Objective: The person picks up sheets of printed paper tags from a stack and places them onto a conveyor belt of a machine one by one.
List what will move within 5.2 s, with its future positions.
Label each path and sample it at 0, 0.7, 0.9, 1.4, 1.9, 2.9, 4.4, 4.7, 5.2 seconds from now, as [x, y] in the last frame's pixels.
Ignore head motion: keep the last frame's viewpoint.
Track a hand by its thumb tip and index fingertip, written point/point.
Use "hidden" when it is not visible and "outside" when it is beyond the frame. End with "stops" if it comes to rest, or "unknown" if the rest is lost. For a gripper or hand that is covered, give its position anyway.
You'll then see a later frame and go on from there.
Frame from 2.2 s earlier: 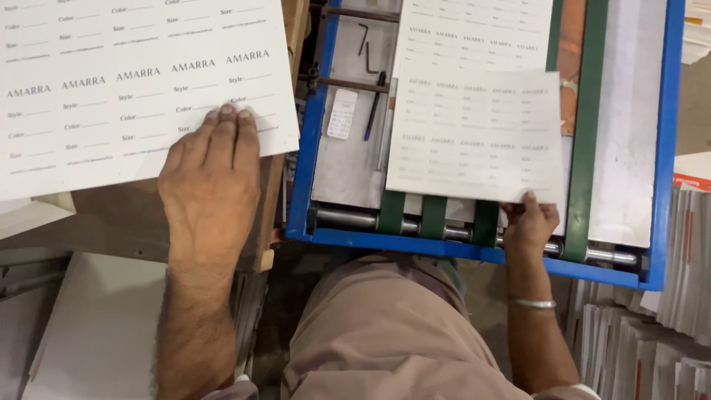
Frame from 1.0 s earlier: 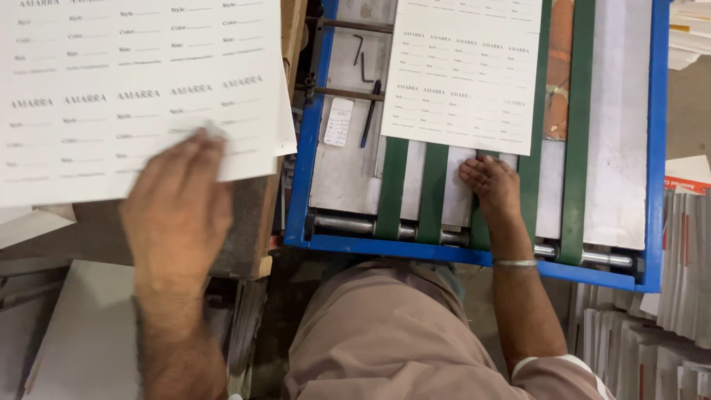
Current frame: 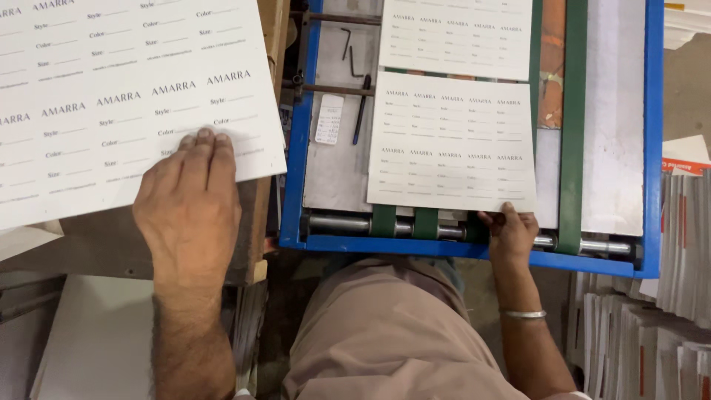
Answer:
white printed tag sheet: [452, 142] [453, 91] [453, 91] [453, 91] [453, 91] [453, 91] hidden hidden hidden
white printed tag sheet: [124, 100] [131, 109] [128, 114] [381, 99] [450, 159] [459, 23] [459, 23] [459, 23] hidden
white printed tag sheet: hidden hidden hidden [120, 94] [141, 102] [200, 114] [461, 114] [461, 86] [461, 86]
white printed tag sheet: hidden hidden hidden hidden hidden [16, 112] [144, 104] [134, 113] [287, 128]
left hand: [219, 162]/[217, 147] [227, 192]/[221, 158] [211, 174]/[212, 136] [317, 196]/[293, 150] [224, 160]/[224, 151] [301, 189]/[303, 146] [236, 162]/[233, 148] [219, 182]/[221, 142] [375, 207]/[354, 155]
right hand: [509, 201]/[507, 194] [498, 168]/[489, 165] [460, 174]/[449, 164] [477, 170]/[472, 164] [506, 219]/[505, 215] [428, 196]/[413, 172] [502, 170]/[492, 168] [490, 176]/[485, 170] [446, 163]/[445, 157]

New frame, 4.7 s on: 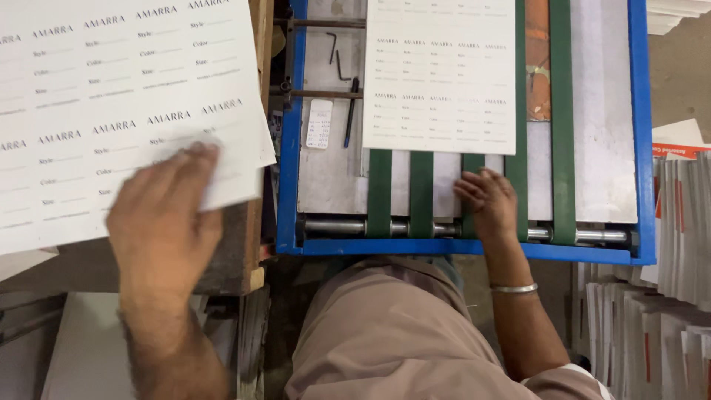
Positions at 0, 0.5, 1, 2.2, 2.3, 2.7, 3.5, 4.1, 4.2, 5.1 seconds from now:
white printed tag sheet: [117, 120] [273, 129] [451, 135] [441, 72] [441, 72] [441, 72] [441, 72] hidden hidden hidden
white printed tag sheet: hidden [38, 125] [104, 116] [234, 120] [273, 113] [446, 97] [444, 112] [438, 20] stops
white printed tag sheet: hidden hidden hidden [16, 132] [16, 132] [86, 115] [121, 114] [228, 133] [253, 138] [442, 141]
white printed tag sheet: hidden hidden hidden hidden hidden hidden hidden [36, 121] [36, 121] [133, 111]
left hand: [209, 186]/[209, 146] [366, 205]/[343, 154] [221, 164]/[217, 137] [337, 203]/[322, 152] [376, 203]/[368, 156] [230, 158]/[210, 123] [233, 161]/[230, 144] [350, 200]/[352, 157] [380, 204]/[381, 158] [220, 160]/[218, 155]
right hand: [485, 169]/[480, 163] [439, 157]/[437, 152] [516, 182]/[516, 176] [410, 202]/[393, 179] [405, 189]/[392, 168] [503, 154]/[502, 145] [483, 165]/[473, 166] [406, 210]/[389, 174] [403, 194]/[391, 163] [497, 205]/[495, 198]

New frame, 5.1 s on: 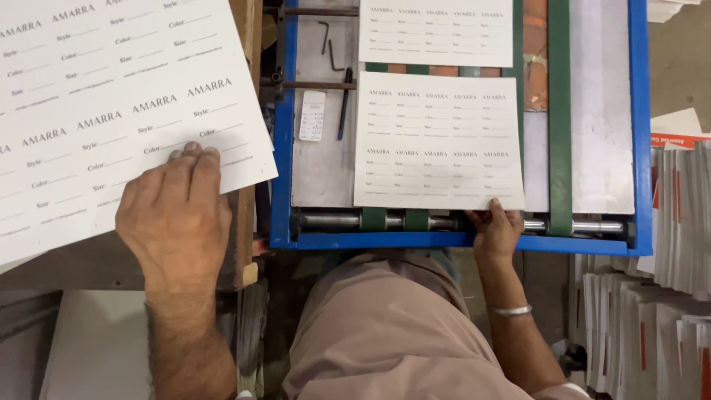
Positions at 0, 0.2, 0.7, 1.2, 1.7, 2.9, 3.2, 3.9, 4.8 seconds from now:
white printed tag sheet: [439, 141] [439, 121] [434, 75] [434, 75] [434, 75] [434, 75] hidden hidden hidden
white printed tag sheet: [111, 117] [111, 122] [62, 114] [264, 121] [446, 137] [427, 15] stops
white printed tag sheet: hidden hidden [231, 108] [231, 108] [108, 118] [261, 128] [358, 98] [440, 137] [415, 20]
white printed tag sheet: hidden hidden hidden hidden hidden [28, 127] [28, 127] [120, 119] [241, 119]
left hand: [209, 163]/[206, 158] [211, 164]/[207, 161] [148, 167]/[145, 148] [354, 220]/[331, 169] [206, 163]/[203, 145] [362, 208]/[365, 166] [288, 183]/[259, 139] [219, 160]/[214, 154] [333, 194]/[334, 156]
right hand: [496, 199]/[494, 192] [495, 174]/[493, 166] [474, 163]/[465, 159] [425, 159]/[418, 152] [507, 187]/[510, 179] [391, 200]/[378, 173] [466, 155]/[465, 141] [495, 191]/[491, 185] [397, 199]/[378, 171]

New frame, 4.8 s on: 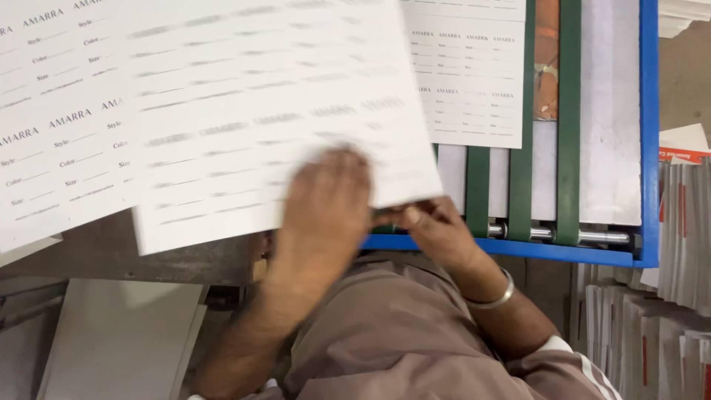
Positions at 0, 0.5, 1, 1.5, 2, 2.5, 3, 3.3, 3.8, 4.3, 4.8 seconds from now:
white printed tag sheet: [276, 113] [458, 98] [449, 150] [452, 111] [458, 25] [458, 25] [458, 25] [458, 25] [458, 25] hidden hidden
white printed tag sheet: [61, 117] [130, 95] [148, 115] [141, 122] [146, 123] [407, 93] [453, 145] [455, 119] [466, 72] stops
white printed tag sheet: hidden hidden hidden hidden hidden [133, 120] [137, 119] [139, 134] [114, 125] [327, 119] [452, 150]
white printed tag sheet: hidden hidden hidden hidden hidden hidden hidden [158, 27] [158, 27] [158, 27] [144, 99]
left hand: [349, 194]/[354, 157] [240, 163]/[229, 119] [235, 157]/[234, 144] [254, 169]/[241, 144] [253, 175]/[254, 133] [296, 186]/[265, 141] [250, 170]/[234, 144] [233, 158]/[230, 142] [216, 173]/[213, 130] [327, 189]/[299, 138] [236, 149]/[235, 130]
right hand: [411, 203]/[394, 175] [510, 159]/[510, 150] [494, 209]/[491, 204] [483, 166]/[470, 166] [432, 185]/[413, 170] [507, 148]/[504, 148] [511, 208]/[510, 198] [506, 172]/[505, 161] [475, 170]/[466, 165] [462, 159]/[456, 155] [512, 204]/[513, 197]

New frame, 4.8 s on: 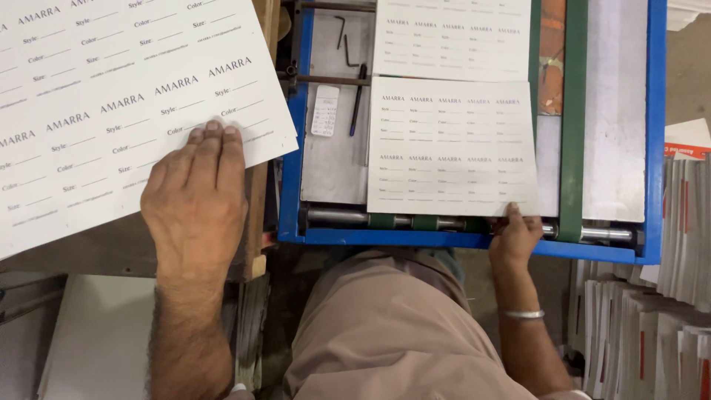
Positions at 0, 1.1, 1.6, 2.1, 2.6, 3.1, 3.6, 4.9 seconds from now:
white printed tag sheet: [453, 147] [466, 13] [466, 13] [466, 13] [466, 13] [466, 13] hidden hidden
white printed tag sheet: [131, 102] [256, 116] [462, 99] [452, 148] [467, 106] [512, 55] stops
white printed tag sheet: hidden [130, 98] [130, 98] [130, 98] [147, 122] [141, 125] [309, 96] [455, 20]
white printed tag sheet: hidden hidden hidden hidden hidden hidden [87, 141] [142, 134]
left hand: [230, 150]/[228, 131] [348, 218]/[353, 173] [356, 245]/[351, 201] [269, 187]/[233, 142] [225, 180]/[218, 167] [211, 205]/[207, 169] [391, 221]/[378, 169] [237, 199]/[224, 161]
right hand: [513, 201]/[515, 194] [418, 206]/[403, 176] [527, 164]/[522, 167] [505, 206]/[502, 204] [509, 163]/[504, 159] [508, 154]/[505, 150] [431, 161]/[419, 142] [503, 162]/[497, 160]

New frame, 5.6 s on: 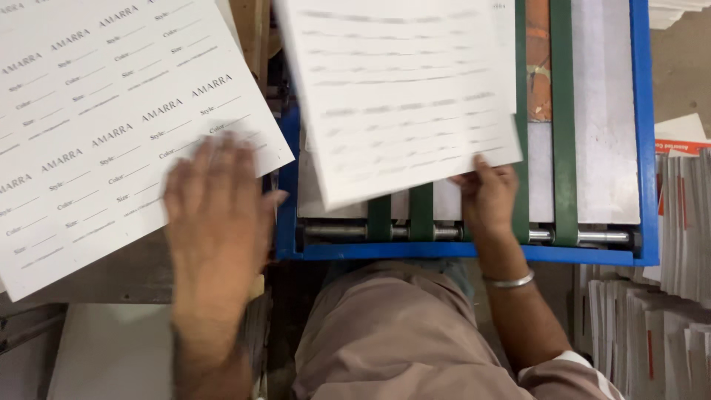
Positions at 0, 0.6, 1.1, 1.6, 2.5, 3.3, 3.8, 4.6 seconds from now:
white printed tag sheet: [400, 89] [447, 135] [449, 83] [449, 83] [449, 83] hidden hidden hidden
white printed tag sheet: [117, 133] [128, 140] [123, 151] [260, 129] [443, 144] [441, 90] stops
white printed tag sheet: hidden hidden hidden [54, 162] [121, 143] [145, 142] [417, 79] [440, 123]
white printed tag sheet: hidden hidden hidden hidden hidden hidden [76, 113] [117, 124]
left hand: [279, 191]/[245, 147] [216, 187]/[204, 158] [220, 195]/[209, 171] [362, 211]/[353, 162] [231, 190]/[208, 159] [263, 191]/[250, 136] [270, 166]/[218, 105] [232, 154]/[231, 156]
right hand: [480, 159]/[475, 156] [495, 199]/[490, 194] [493, 175]/[484, 173] [402, 193]/[384, 173] [504, 200]/[502, 192] [447, 179]/[435, 163] [497, 151]/[492, 144] [504, 182]/[501, 177]

